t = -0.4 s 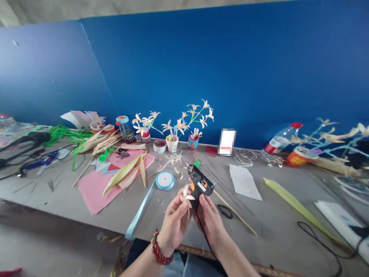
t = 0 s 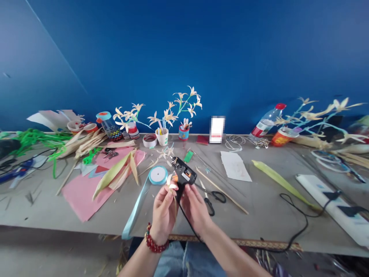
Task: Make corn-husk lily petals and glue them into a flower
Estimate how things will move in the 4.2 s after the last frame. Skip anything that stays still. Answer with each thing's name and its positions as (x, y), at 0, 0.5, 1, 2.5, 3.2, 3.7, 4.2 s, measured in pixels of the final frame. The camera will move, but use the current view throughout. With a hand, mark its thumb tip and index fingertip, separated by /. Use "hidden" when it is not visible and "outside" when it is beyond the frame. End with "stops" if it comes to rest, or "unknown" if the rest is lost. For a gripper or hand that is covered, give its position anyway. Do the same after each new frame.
corn-husk lily flower: (171, 184) (158, 181) (163, 175) (175, 190) (180, 189) stops
black hot glue gun: (184, 174) (172, 168) (179, 167) (187, 178) (193, 178) (196, 178) (197, 178)
translucent glue stick: (177, 198) (177, 198) (245, 206) (227, 207) (228, 209) stops
left hand: (171, 189)/(172, 191) (160, 185)/(161, 184) (165, 183)/(166, 181) (176, 195)/(178, 201) (180, 195)/(184, 201) (182, 195)/(186, 201) (184, 195)/(186, 202)
right hand: (188, 184)/(182, 179) (180, 193)/(176, 197) (217, 193)/(217, 185) (213, 196)/(212, 192) (215, 196)/(214, 204) (217, 198)/(218, 209) (216, 195)/(218, 201)

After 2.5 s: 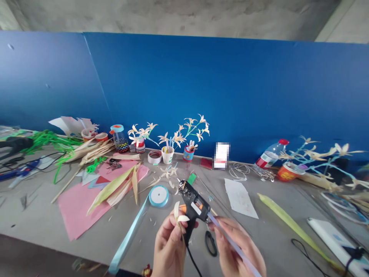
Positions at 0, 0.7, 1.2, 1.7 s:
corn-husk lily flower: (179, 216) (184, 216) stops
black hot glue gun: (195, 205) (200, 207) (202, 207) (203, 208)
left hand: (180, 223)/(181, 230) (185, 224)/(187, 231) (186, 223)/(189, 231) (188, 224)/(189, 232)
right hand: (218, 230)/(218, 225) (220, 231)/(220, 240) (222, 233)/(223, 247) (221, 230)/(223, 237)

